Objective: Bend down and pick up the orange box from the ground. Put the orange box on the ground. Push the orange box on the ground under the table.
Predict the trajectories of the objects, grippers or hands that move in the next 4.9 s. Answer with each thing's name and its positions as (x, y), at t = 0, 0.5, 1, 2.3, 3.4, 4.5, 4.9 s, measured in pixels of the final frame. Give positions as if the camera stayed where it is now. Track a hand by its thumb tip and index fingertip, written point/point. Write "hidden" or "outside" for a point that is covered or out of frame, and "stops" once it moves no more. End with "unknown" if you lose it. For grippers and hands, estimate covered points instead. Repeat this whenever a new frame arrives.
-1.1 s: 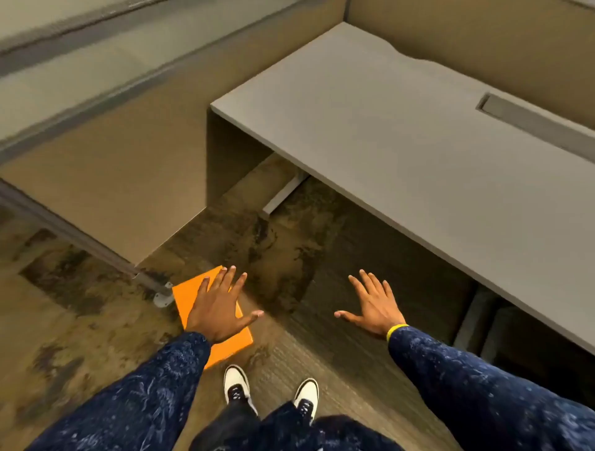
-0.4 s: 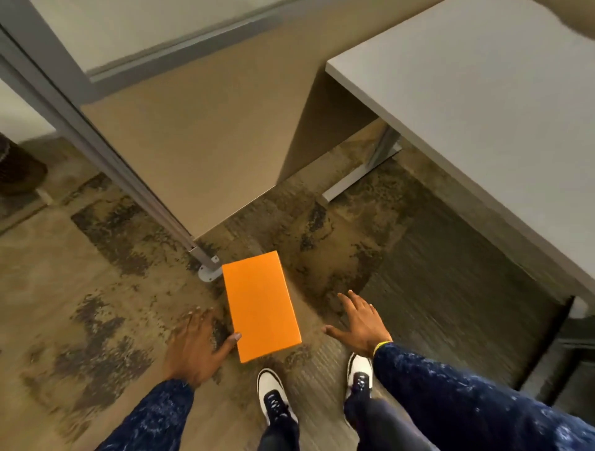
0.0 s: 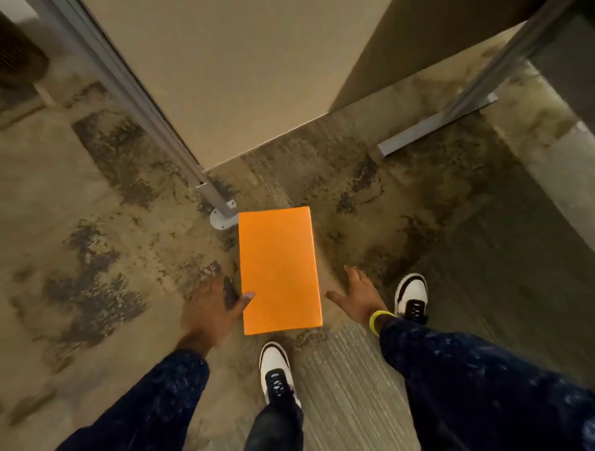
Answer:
orange box: (279, 270) (279, 267) (278, 266) (414, 191) (429, 184) stops
left hand: (254, 290)/(219, 270) (267, 287)/(238, 285) (267, 292)/(249, 285) (392, 203)/(380, 177) (390, 202)/(382, 176) (396, 201)/(394, 176) (396, 205)/(391, 183)
right hand: (319, 289)/(347, 265) (293, 288)/(321, 268) (293, 292)/(312, 274) (415, 215)/(421, 216) (426, 218)/(451, 222) (419, 219)/(450, 215) (417, 218)/(435, 222)

